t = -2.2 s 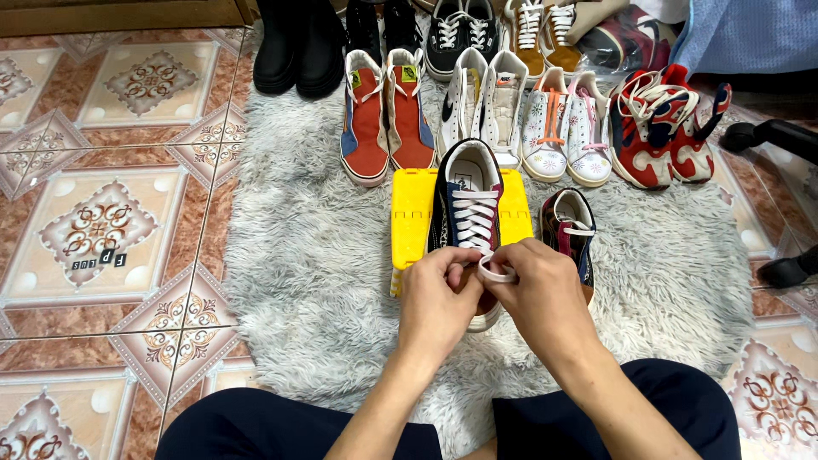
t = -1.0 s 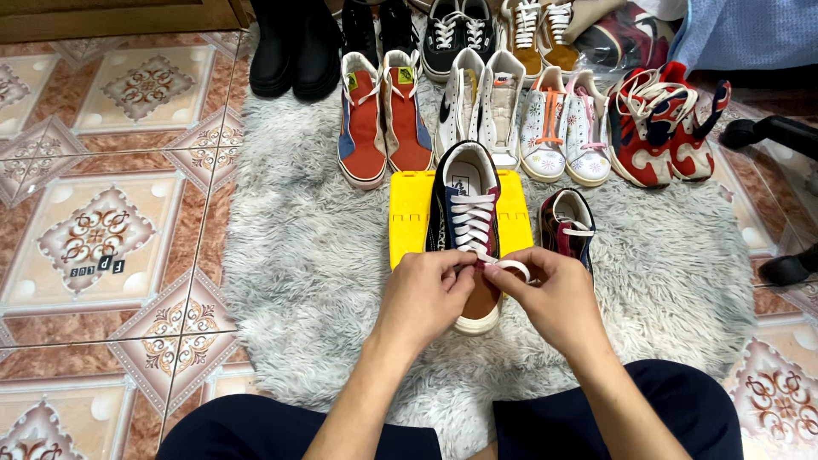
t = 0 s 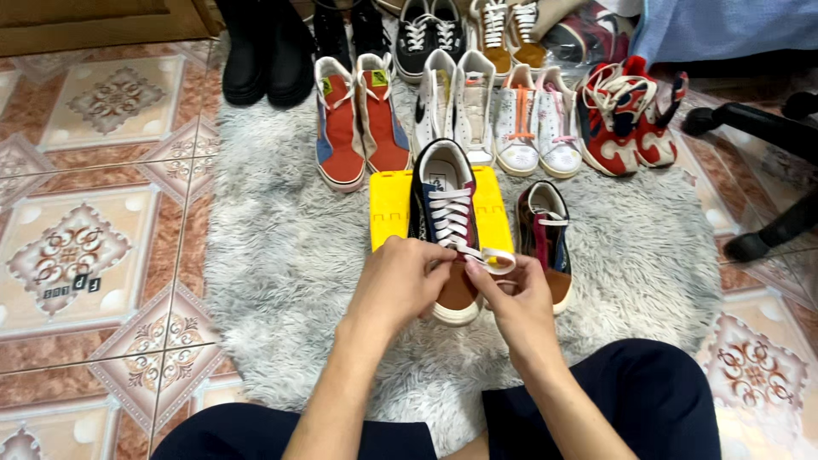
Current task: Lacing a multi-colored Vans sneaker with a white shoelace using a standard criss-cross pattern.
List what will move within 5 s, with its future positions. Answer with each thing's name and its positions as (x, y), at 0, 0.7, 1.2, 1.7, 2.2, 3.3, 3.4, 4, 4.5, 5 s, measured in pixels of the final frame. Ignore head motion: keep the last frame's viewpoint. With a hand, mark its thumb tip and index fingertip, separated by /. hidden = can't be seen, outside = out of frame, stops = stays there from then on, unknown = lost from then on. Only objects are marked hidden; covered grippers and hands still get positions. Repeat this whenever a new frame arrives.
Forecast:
multi-colored Vans sneaker: (447, 227) (451, 231) (459, 227) (463, 232) (466, 238) (458, 231) stops
left hand: (447, 264)/(456, 259) (445, 263)/(458, 262) (458, 255)/(449, 251) (391, 194)/(394, 184) (217, 231)/(219, 218) (468, 283)/(456, 261) (472, 280)/(455, 270) (473, 277)/(462, 272) (471, 274)/(458, 270) (472, 268)/(466, 270)
right hand: (463, 265)/(495, 262) (468, 262)/(489, 252) (476, 263)/(502, 234) (487, 272)/(515, 239) (490, 273)/(499, 251) (485, 247)/(482, 250) (487, 248)/(475, 254) (478, 257)/(478, 255) (483, 224)/(478, 242) (495, 235)/(486, 249)

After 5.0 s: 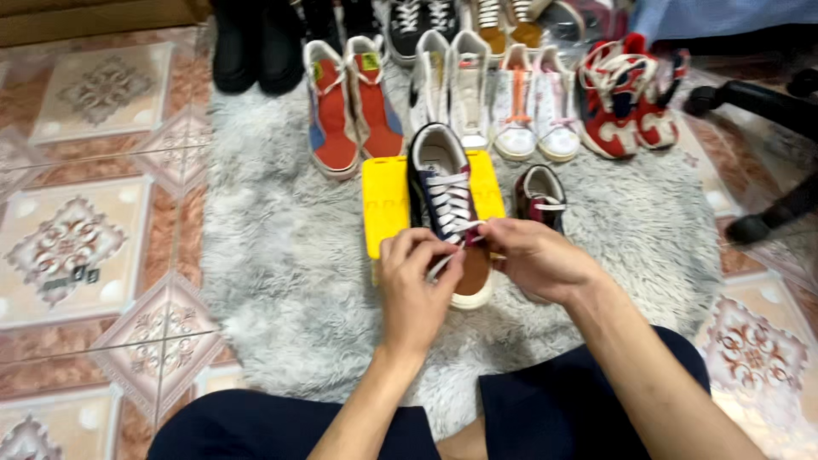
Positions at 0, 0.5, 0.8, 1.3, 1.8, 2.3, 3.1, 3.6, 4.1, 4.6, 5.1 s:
white shoelace: (455, 230) (454, 231) (452, 230) (458, 230) (455, 232) (455, 233) (450, 237) (443, 238) (439, 244) (448, 240) (449, 241)
left hand: (460, 253)/(453, 255) (447, 259)/(441, 265) (436, 259)/(431, 267) (465, 265)/(448, 260) (433, 265)/(428, 263) (442, 270)/(429, 274) (381, 229)/(407, 262) (291, 219)/(319, 274) (378, 265)/(352, 266) (401, 276)/(318, 234) (433, 267)/(434, 264)
right hand: (483, 219)/(475, 233) (502, 180)/(473, 233) (496, 180)/(467, 235) (506, 220)/(497, 220) (481, 261)/(489, 247) (480, 262)/(488, 250) (434, 294)/(435, 276) (379, 331)/(368, 306) (403, 308)/(394, 295) (439, 281)/(436, 270) (456, 266)/(456, 254)

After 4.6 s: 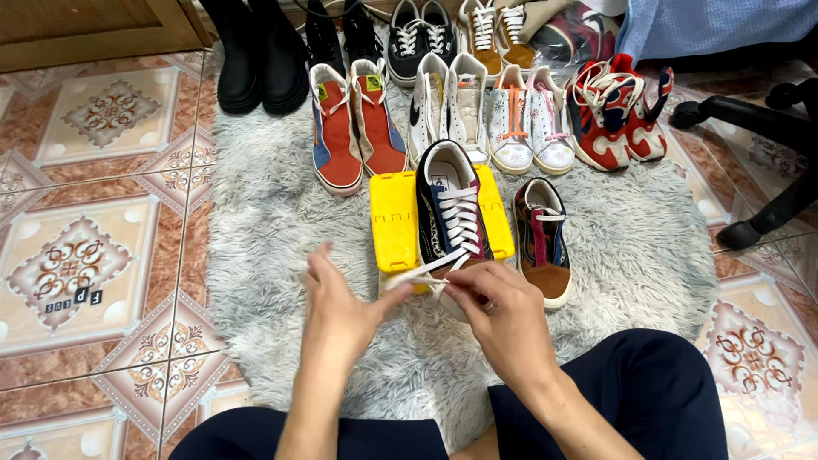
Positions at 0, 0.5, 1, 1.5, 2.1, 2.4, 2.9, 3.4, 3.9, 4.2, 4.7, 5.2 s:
left hand: (412, 286)/(330, 247) (444, 276)/(444, 272) (450, 260)/(448, 260) (450, 256)/(449, 257) (455, 255)/(454, 257) (458, 257)/(449, 255) (460, 256)/(451, 250) (456, 260)/(436, 252) (448, 259)/(443, 251) (449, 262)/(445, 255) (449, 263)/(444, 262) (443, 257)/(449, 221)
right hand: (450, 289)/(447, 278) (466, 274)/(467, 263) (469, 272)/(462, 256) (482, 266)/(464, 249) (481, 257)/(461, 249) (473, 264)/(465, 274) (480, 255)/(469, 263) (476, 258)/(461, 272) (473, 263)/(464, 271) (471, 254)/(460, 252) (483, 274)/(477, 274) (464, 290)/(473, 274)

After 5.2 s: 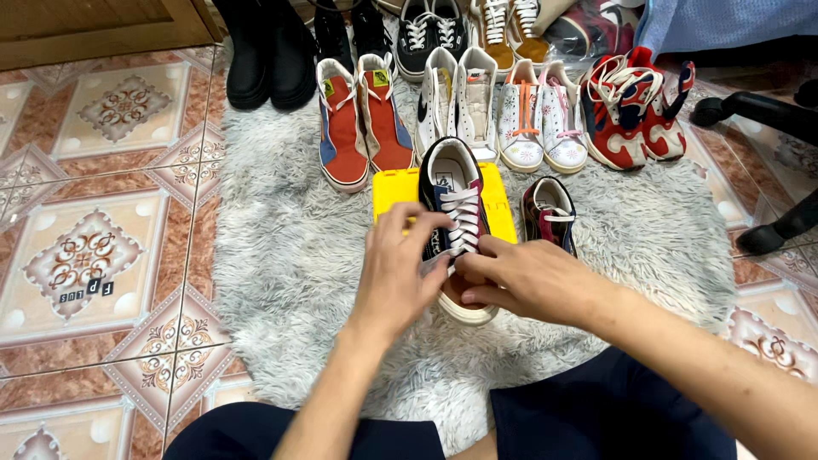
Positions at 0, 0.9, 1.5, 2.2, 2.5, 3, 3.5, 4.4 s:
white shoelace: (463, 236) (475, 266) (474, 233) (470, 227) (442, 269) (464, 228) stops
left hand: (444, 260)/(451, 224) (455, 254)/(471, 250) (459, 260)/(460, 255) (457, 256)/(448, 244) (452, 262)/(460, 250) (449, 255)/(445, 254) (455, 251)/(451, 249) (454, 265)/(461, 252)
right hand: (465, 295)/(475, 278) (487, 283)/(492, 267) (492, 284)/(479, 263) (470, 269)/(464, 261) (466, 271)/(466, 257) (476, 261)/(464, 264) (464, 267)/(460, 252) (468, 271)/(466, 256)

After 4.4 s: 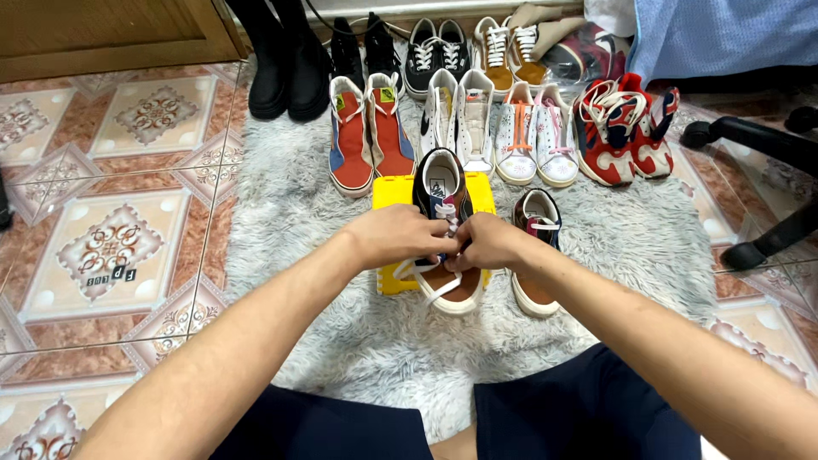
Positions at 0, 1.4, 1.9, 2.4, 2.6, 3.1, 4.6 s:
left hand: (437, 261)/(444, 250) (444, 257)/(439, 248) (437, 253)/(444, 243) (427, 247)/(443, 244) (429, 244)/(442, 245) (433, 247)/(431, 239) (448, 266)/(418, 202)
right hand: (451, 269)/(451, 256) (449, 266)/(447, 253) (453, 255)/(451, 250) (535, 248)/(533, 247) (591, 250)/(591, 254) (489, 251)/(485, 241) (512, 239)/(500, 225)

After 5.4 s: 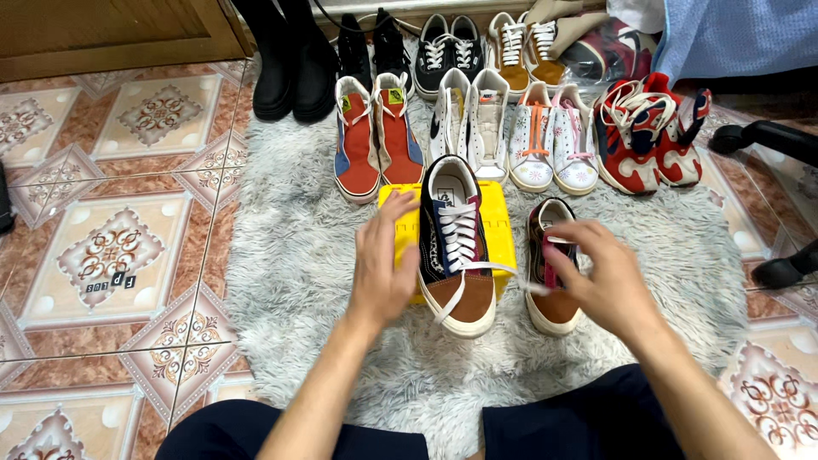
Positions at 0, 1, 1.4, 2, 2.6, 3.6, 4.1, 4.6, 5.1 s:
white shoelace: (460, 256) (459, 260) (460, 270) (460, 273) (451, 268) stops
left hand: (412, 246)/(419, 203) (461, 199)/(447, 223) (490, 219)/(461, 232) (494, 208)/(466, 235) (490, 203)/(468, 231) (488, 204)/(471, 228) (491, 206)/(472, 231) (491, 205)/(465, 227) (497, 205)/(447, 231)
right hand: (545, 253)/(543, 230) (474, 184)/(479, 201) (475, 298)/(489, 286) (479, 314)/(479, 316) (458, 278)/(455, 271) (484, 268)/(482, 263) (471, 272)/(471, 273) (434, 308)/(446, 324) (442, 311)/(441, 325)

